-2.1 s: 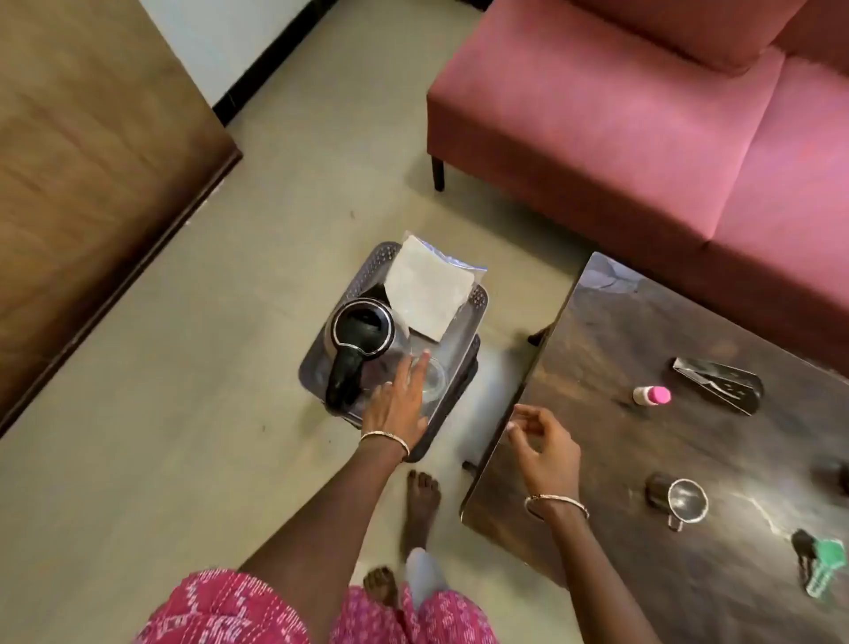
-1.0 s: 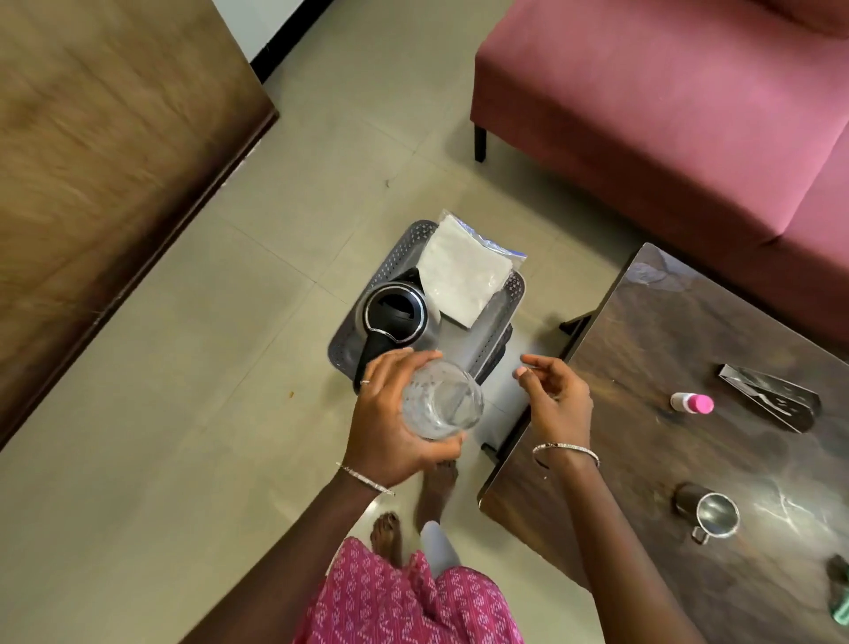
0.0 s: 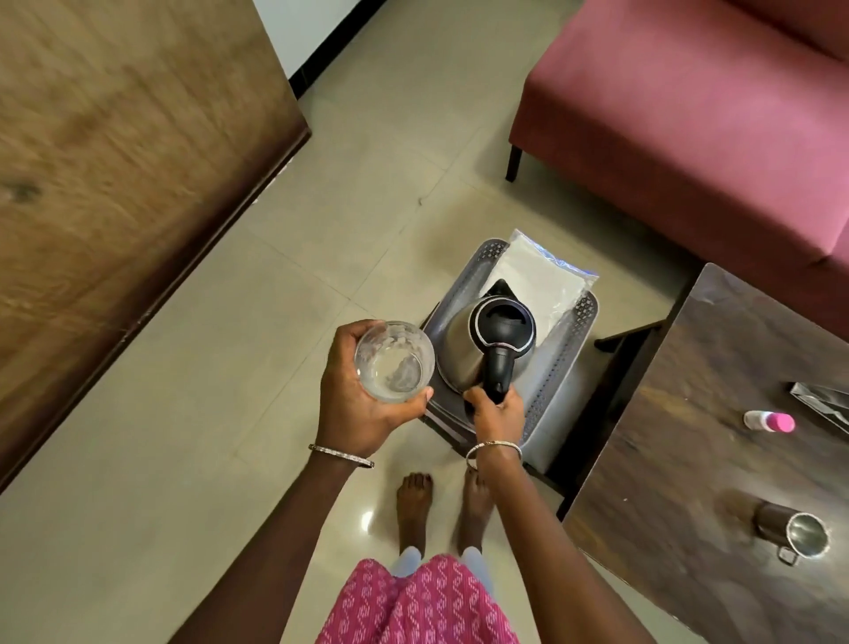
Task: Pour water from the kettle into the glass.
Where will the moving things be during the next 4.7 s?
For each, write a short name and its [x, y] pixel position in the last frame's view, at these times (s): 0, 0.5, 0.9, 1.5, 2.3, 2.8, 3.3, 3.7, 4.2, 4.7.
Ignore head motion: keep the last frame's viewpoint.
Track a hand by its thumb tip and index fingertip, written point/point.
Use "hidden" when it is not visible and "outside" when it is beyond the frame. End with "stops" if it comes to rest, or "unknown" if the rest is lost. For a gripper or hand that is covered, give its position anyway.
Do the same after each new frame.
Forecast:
clear drinking glass: [394, 361] [421, 340] [486, 345] [498, 356] [490, 362] [487, 362] [493, 361] stops
steel kettle with black handle: [488, 340] [544, 378] [635, 397] [642, 424] [647, 424] [644, 420] [655, 422] stops
left hand: [432, 394]/[386, 329] [444, 383]/[419, 306] [503, 391]/[488, 306] [521, 399]/[503, 317] [514, 404]/[492, 324] [511, 407]/[487, 324] [517, 406]/[493, 325] stops
right hand: [466, 393]/[477, 391] [585, 458]/[607, 450] [701, 437]/[727, 439] [640, 433]/[756, 464] [624, 425]/[770, 452] [605, 419]/[764, 446] [620, 422]/[776, 444] [624, 421]/[799, 444] [623, 422]/[786, 442] [631, 421]/[771, 442]

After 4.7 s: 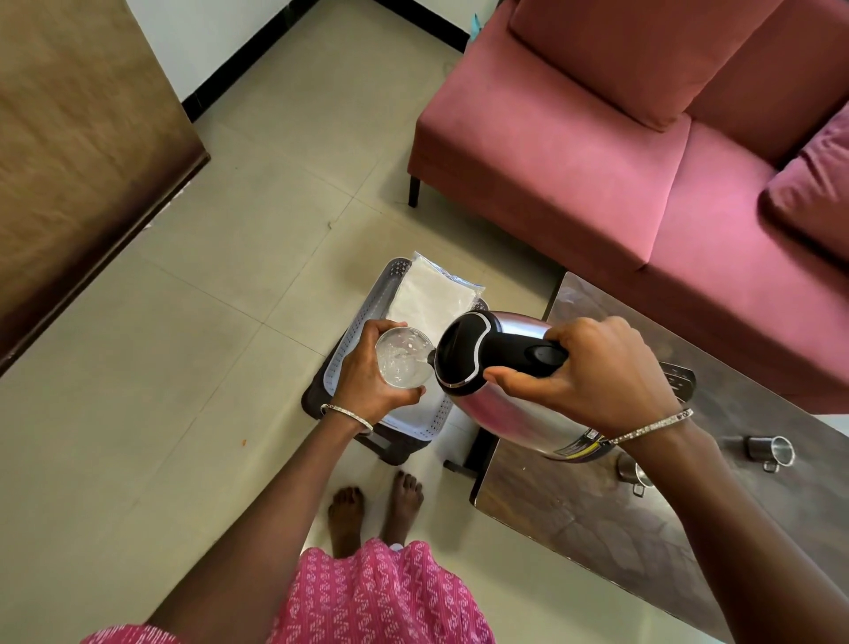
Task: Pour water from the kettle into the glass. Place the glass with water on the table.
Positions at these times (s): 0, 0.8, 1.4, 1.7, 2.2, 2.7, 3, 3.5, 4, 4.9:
clear drinking glass: [403, 357] [406, 355] [397, 349] [388, 345] [339, 337] [323, 360] [328, 370] [393, 388] [575, 472] [801, 538]
steel kettle with black handle: [520, 384] [516, 385] [506, 382] [491, 375] [425, 352] [376, 346] [379, 355] [386, 353] [379, 366] [379, 366]
left hand: [428, 392]/[401, 329] [430, 390]/[404, 328] [420, 385]/[396, 323] [411, 381]/[386, 317] [370, 366]/[328, 314] [355, 381]/[306, 338] [363, 390]/[312, 346] [417, 420]/[382, 357] [584, 524]/[582, 425] [788, 572]/[777, 505]
right hand: [489, 376]/[573, 379] [487, 376]/[566, 382] [482, 367]/[563, 378] [505, 336]/[546, 379] [462, 320]/[452, 354] [409, 332]/[410, 369] [412, 350]/[422, 386] [430, 370]/[442, 374] [545, 504]/[575, 438] [787, 548]/[783, 520]

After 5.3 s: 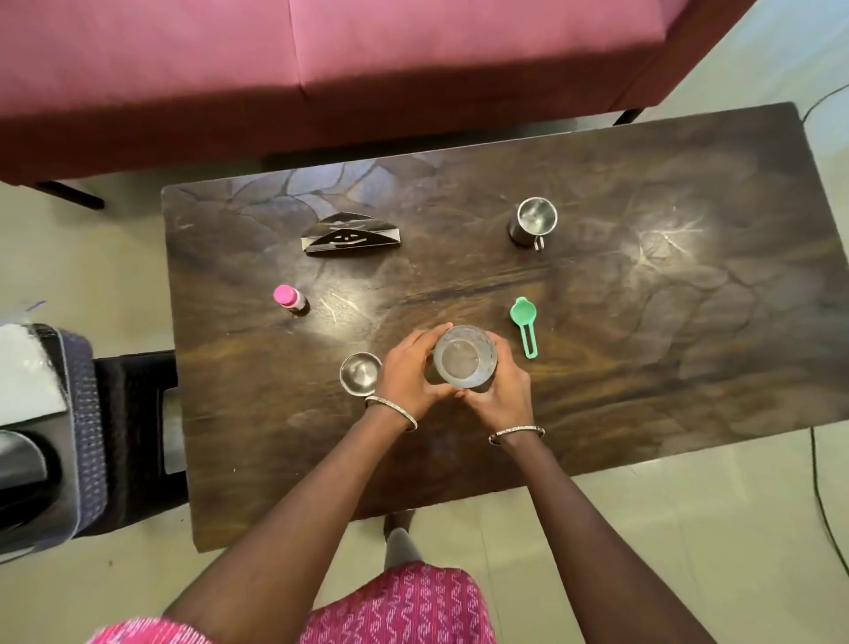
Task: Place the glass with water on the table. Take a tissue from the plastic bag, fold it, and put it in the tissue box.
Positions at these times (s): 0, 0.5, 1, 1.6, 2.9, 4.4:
zip bag of tissues: [26, 372] [26, 372] [26, 372] [26, 372] [21, 363] outside
left hand: [468, 394]/[449, 328] [469, 386]/[450, 323] [464, 398]/[451, 336] [426, 385]/[428, 343] outside outside
right hand: [444, 387]/[475, 337] [453, 380]/[478, 332] [450, 388]/[477, 341] [497, 386]/[507, 340] outside/[49, 297] outside

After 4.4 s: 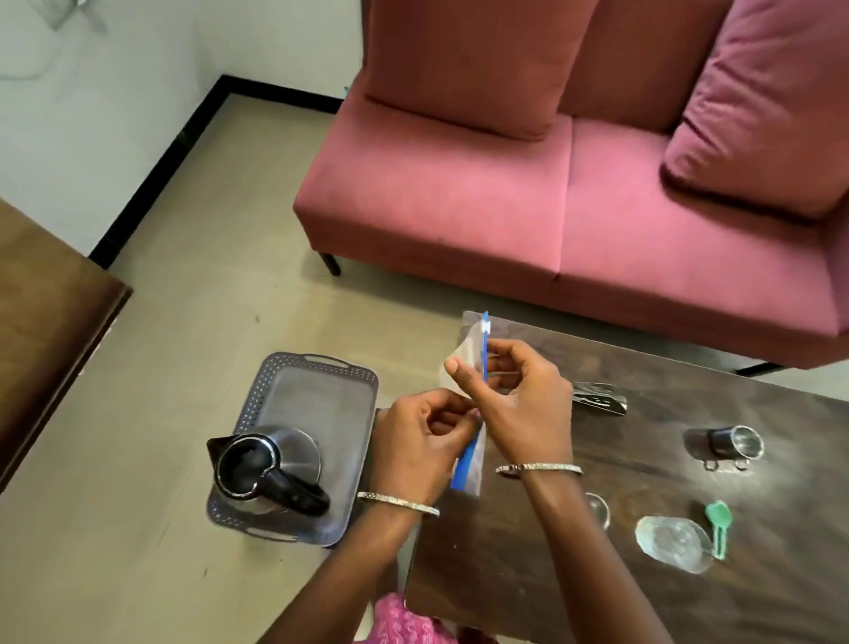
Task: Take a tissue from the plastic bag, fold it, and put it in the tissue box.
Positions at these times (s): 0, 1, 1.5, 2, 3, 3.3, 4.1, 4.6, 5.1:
zip bag of tissues: [467, 398] [737, 519] [685, 467] [683, 442] [696, 464] [699, 485] [718, 479] [745, 470] [739, 460]
left hand: [481, 416]/[482, 421] [841, 491]/[838, 494] [707, 401]/[718, 415] [735, 391]/[721, 393] [791, 449]/[731, 446] [734, 449]/[731, 449] [832, 482]/[826, 483] [721, 407]/[677, 400] [717, 422]/[700, 399]
right hand: [455, 358]/[476, 349] outside/[848, 498] outside outside/[821, 447] [777, 477]/[773, 467] [825, 481]/[843, 472] [776, 466]/[773, 461] outside outside

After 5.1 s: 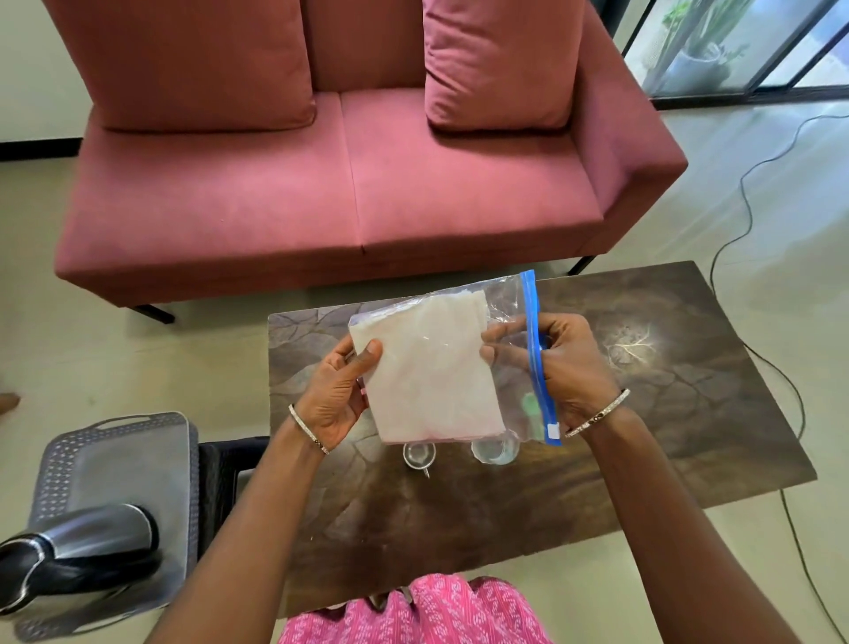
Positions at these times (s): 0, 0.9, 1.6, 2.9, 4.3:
zip bag of tissues: [448, 364] [437, 354] [416, 351] [417, 355] [404, 367]
left hand: [378, 345]/[381, 329] [367, 345]/[374, 324] [352, 347]/[361, 325] [362, 346]/[372, 340] [360, 352]/[365, 348]
right hand: [484, 348]/[488, 337] [459, 329]/[468, 323] [439, 310]/[449, 304] [465, 316]/[470, 307] [450, 347]/[458, 338]

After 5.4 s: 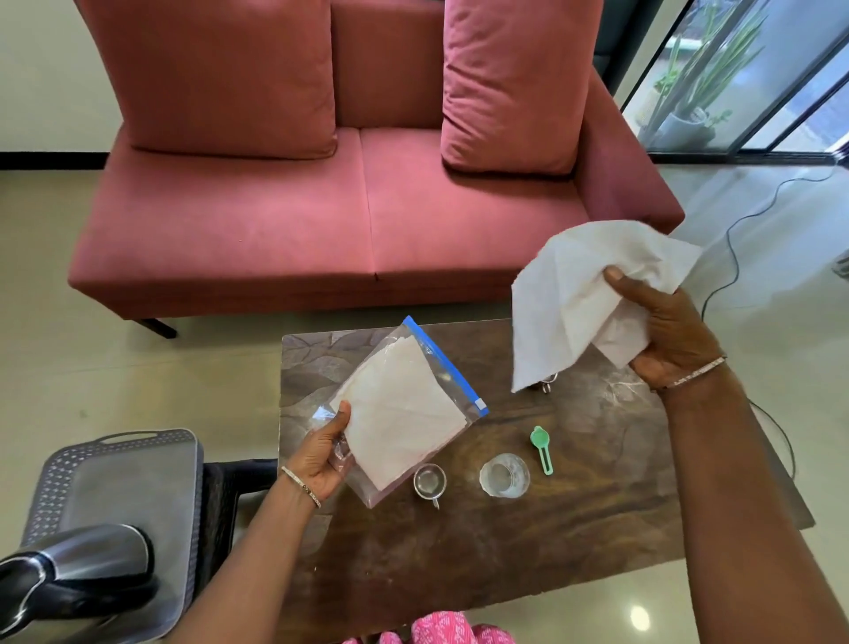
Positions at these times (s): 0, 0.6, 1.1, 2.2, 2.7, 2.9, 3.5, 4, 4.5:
zip bag of tissues: [399, 412] [394, 412] [357, 443] [348, 494] [357, 521] stops
white tissue: [590, 295] [490, 401] [445, 463] [438, 417] [421, 425] [421, 436] [429, 433] [401, 408] [393, 420]
left hand: [356, 408]/[366, 409] [346, 411]/[362, 406] [328, 470]/[344, 465] [335, 513]/[299, 511] [399, 413]/[413, 421] [399, 413]/[410, 420] [395, 409]/[400, 416] [360, 381]/[357, 388] [387, 386]/[395, 390]
right hand: [604, 276]/[604, 248] [475, 367]/[464, 366] [399, 420]/[403, 412] [431, 395]/[433, 391] [416, 412]/[410, 407] [417, 415]/[403, 412] [422, 412]/[418, 405] [418, 446]/[428, 398] [456, 422]/[426, 401]

